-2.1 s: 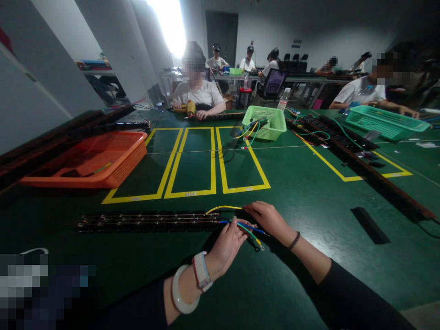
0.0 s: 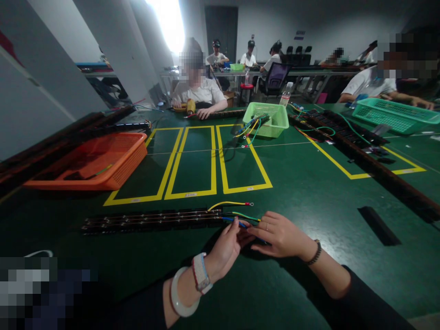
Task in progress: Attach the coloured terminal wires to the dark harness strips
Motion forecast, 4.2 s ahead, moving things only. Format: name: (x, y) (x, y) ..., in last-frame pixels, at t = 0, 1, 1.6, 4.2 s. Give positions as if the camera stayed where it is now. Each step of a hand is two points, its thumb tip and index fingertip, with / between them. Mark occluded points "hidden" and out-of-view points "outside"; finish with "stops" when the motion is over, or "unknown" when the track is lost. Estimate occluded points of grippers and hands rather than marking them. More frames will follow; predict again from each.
dark harness strip with coloured wires: (159, 221) (155, 222) (154, 222) (267, 120)
left hand: (238, 218)/(247, 224) (257, 234)/(265, 251) (263, 245)/(266, 261) (261, 243)/(263, 256)
right hand: (255, 248)/(247, 232) (250, 223)/(248, 222) (215, 230)/(208, 209) (271, 132)/(283, 124)

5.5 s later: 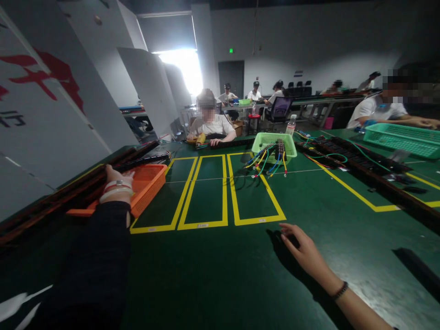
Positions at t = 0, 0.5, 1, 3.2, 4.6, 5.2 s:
dark harness strip with coloured wires: (134, 162) (145, 164) (159, 166) (189, 244) (198, 258) (195, 260)
right hand: (284, 237)/(279, 227) (284, 238)/(279, 227) (285, 240)/(279, 228) (201, 261)/(207, 234) (268, 271)/(270, 273) (270, 263)/(270, 263)

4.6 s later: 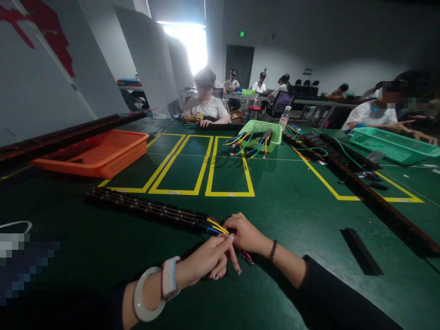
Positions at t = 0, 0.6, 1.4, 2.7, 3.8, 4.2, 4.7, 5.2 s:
dark harness strip with coloured wires: (151, 209) (149, 210) (149, 214) (149, 213) (148, 212) (145, 218) (145, 216) (148, 211)
left hand: (234, 236)/(235, 262) (227, 229)/(240, 245) (224, 227)/(229, 233) (225, 227)/(235, 237) (225, 229)/(231, 235) (226, 229)/(230, 235) (228, 230)/(234, 243) (230, 235)/(236, 250)
right hand: (224, 236)/(225, 237) (227, 229)/(227, 230) (230, 247)/(226, 238) (242, 221)/(240, 222) (241, 229)/(237, 224) (235, 269)/(227, 246) (241, 238)/(233, 231) (239, 239)/(232, 238)

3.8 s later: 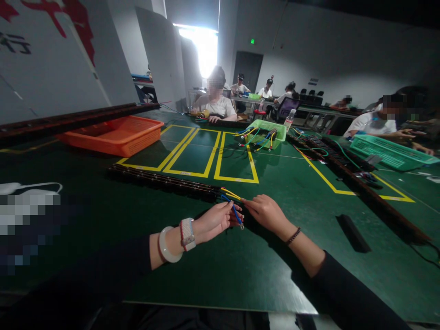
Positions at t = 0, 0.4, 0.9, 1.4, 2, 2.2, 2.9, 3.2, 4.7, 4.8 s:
left hand: (233, 203)/(238, 209) (234, 204)/(238, 207) (236, 203)/(241, 214) (237, 207)/(243, 219) (240, 208)/(242, 219) (239, 207)/(245, 217) (235, 202)/(239, 207) stops
right hand: (247, 206)/(242, 202) (242, 232)/(235, 215) (247, 210)/(240, 205) (244, 214)/(238, 213) (239, 207)/(240, 202) (240, 206)/(241, 206) (236, 211)/(232, 208) (235, 215)/(234, 209) (249, 199)/(241, 198) (247, 200)/(241, 199)

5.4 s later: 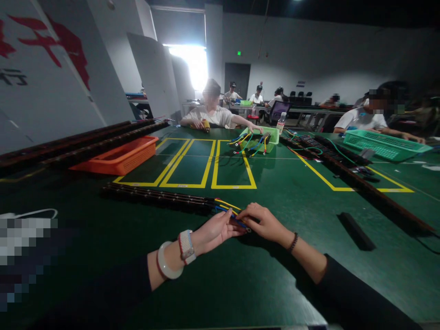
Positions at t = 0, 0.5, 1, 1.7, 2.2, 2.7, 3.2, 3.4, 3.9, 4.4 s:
left hand: (234, 211)/(239, 216) (235, 213)/(240, 217) (237, 215)/(238, 217) (235, 214)/(240, 221) (242, 226)/(244, 221) (245, 231)/(245, 222) (242, 227)/(243, 222) (238, 215)/(241, 216) (233, 209)/(234, 215) (233, 210)/(236, 214)
right hand: (244, 219)/(238, 220) (246, 211)/(241, 209) (242, 232)/(236, 217) (247, 217)/(239, 212) (244, 218)/(238, 216) (240, 207)/(241, 194) (238, 210)/(241, 212) (238, 209)/(241, 213) (235, 219)/(232, 218) (234, 224)/(239, 223)

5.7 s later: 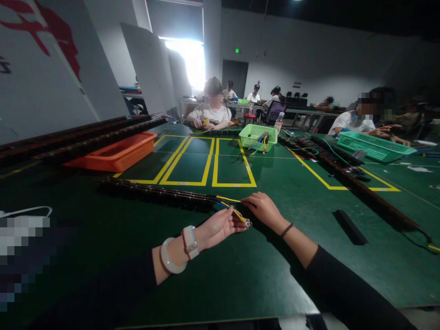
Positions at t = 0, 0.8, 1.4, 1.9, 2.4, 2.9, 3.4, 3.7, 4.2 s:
right hand: (245, 203)/(242, 203) (245, 213)/(241, 209) (244, 216)/(236, 211) (247, 204)/(241, 202) (244, 211)/(242, 210) (243, 221)/(236, 216) (243, 211)/(238, 208) (244, 215)/(238, 215) (239, 209)/(240, 197)

